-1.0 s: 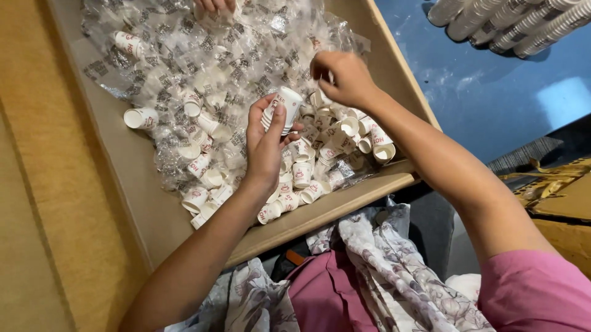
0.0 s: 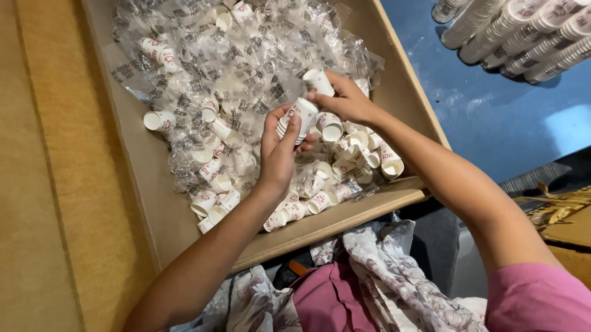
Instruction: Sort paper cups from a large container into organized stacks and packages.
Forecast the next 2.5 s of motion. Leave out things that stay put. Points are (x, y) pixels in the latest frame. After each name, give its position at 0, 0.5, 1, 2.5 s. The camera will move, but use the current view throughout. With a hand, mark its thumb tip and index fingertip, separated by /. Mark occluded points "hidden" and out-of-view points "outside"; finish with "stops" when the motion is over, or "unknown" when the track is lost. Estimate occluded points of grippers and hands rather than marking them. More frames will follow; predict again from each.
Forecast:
white paper cup with red print: (319, 83) (321, 80) (305, 99) hidden
left hand: (295, 117)/(294, 109) (300, 111)/(299, 103) (303, 113)/(298, 96) (287, 110)/(300, 114)
right hand: (314, 103)/(309, 90) (331, 88)/(314, 88) (317, 109)/(308, 88) (309, 166)/(302, 162)

